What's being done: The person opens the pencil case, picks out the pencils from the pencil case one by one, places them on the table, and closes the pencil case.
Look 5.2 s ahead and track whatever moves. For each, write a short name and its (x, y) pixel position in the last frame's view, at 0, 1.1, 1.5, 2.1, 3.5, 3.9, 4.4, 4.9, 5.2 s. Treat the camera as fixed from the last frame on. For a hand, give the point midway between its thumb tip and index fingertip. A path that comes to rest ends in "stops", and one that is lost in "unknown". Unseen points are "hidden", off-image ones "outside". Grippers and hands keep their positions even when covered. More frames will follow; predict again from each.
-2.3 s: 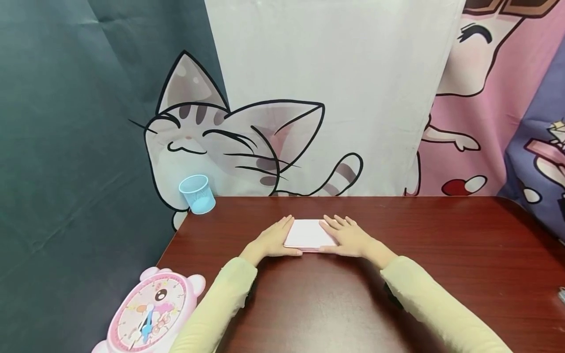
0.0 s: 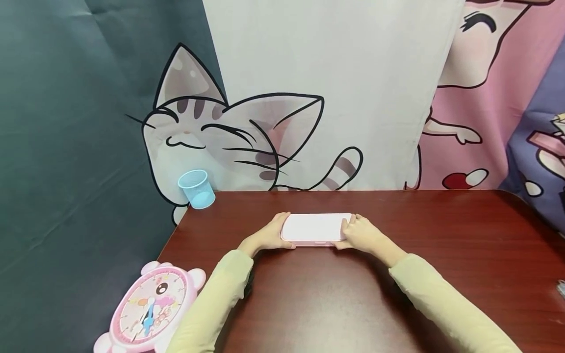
left hand: (291, 230) (289, 213) (291, 214) (293, 219) stops
right hand: (341, 236) (358, 193) (353, 218) (341, 223) (421, 221) (419, 221) (419, 222) (375, 216) (340, 224)

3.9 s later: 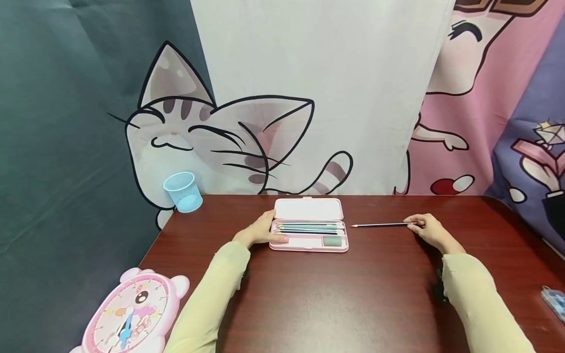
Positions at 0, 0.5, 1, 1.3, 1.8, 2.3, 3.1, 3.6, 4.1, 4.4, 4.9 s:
teal pencil: hidden hidden hidden hidden hidden (310, 226) (371, 224) (386, 227) stops
right hand: (408, 226) (408, 226) (364, 221) (330, 228) (324, 230) (329, 229) (389, 226) (406, 230) (395, 225) (365, 223) (328, 231)

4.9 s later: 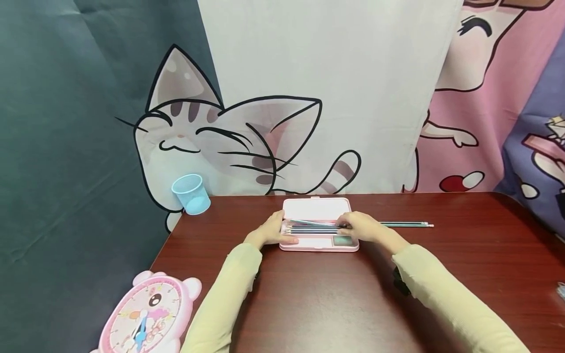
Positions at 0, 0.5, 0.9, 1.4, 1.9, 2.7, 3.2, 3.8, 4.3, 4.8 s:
gray-blue pencil: hidden (321, 226) (326, 222) (366, 222) (394, 228) (394, 227) (400, 229) stops
light green pencil: hidden hidden hidden hidden hidden hidden hidden (320, 226) (327, 224) (373, 223)
right hand: (337, 230) (339, 227) (352, 224) (383, 224) (415, 231) (394, 226) (340, 229) (335, 228) (355, 225) (393, 228)

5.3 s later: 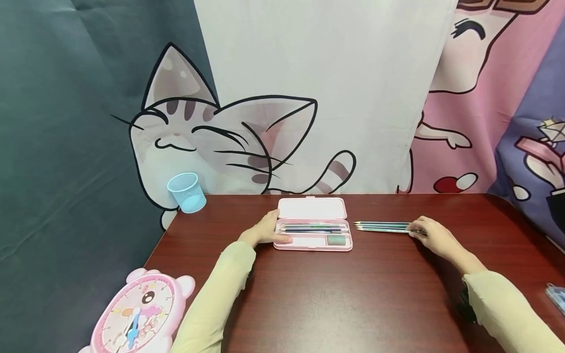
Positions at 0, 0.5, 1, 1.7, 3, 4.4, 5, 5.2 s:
teal pencil: hidden hidden hidden (314, 227) (383, 229) (394, 232) stops
dark blue pencil: hidden hidden hidden hidden hidden (315, 228) (315, 222) (325, 220)
right hand: (410, 234) (407, 231) (364, 226) (328, 229) (401, 231) (338, 227) (336, 226) (350, 224)

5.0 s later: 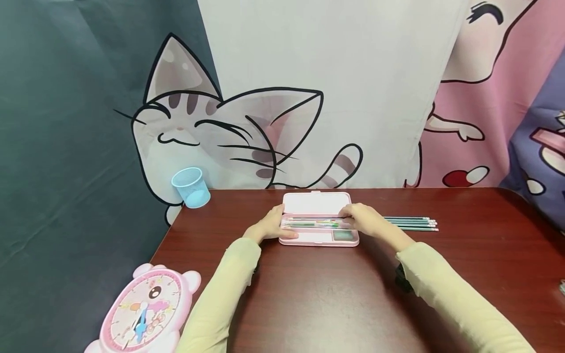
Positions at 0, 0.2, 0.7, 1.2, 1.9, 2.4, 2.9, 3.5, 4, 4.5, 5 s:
dark blue pencil: (321, 218) (331, 216) (393, 226) (400, 230) stops
dark blue patterned pencil: hidden hidden hidden hidden hidden (320, 227) (321, 226) (351, 215) (399, 231) (398, 231) (404, 233)
right hand: (342, 222) (356, 220) (413, 231) (422, 233) (361, 225) (340, 229) (341, 228) (373, 220) (424, 235) (413, 230) (361, 213)

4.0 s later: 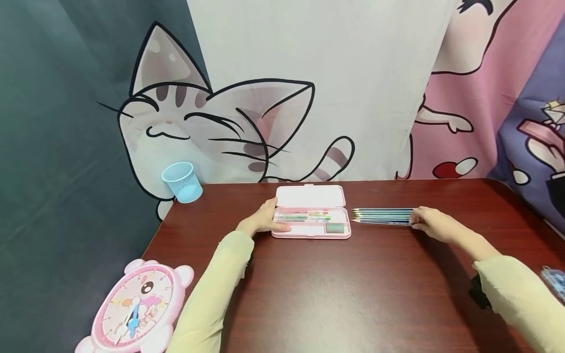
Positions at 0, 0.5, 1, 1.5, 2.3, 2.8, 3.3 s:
right hand: (414, 226) (404, 222) (353, 206) (346, 207) (347, 193) (349, 199) (346, 217)

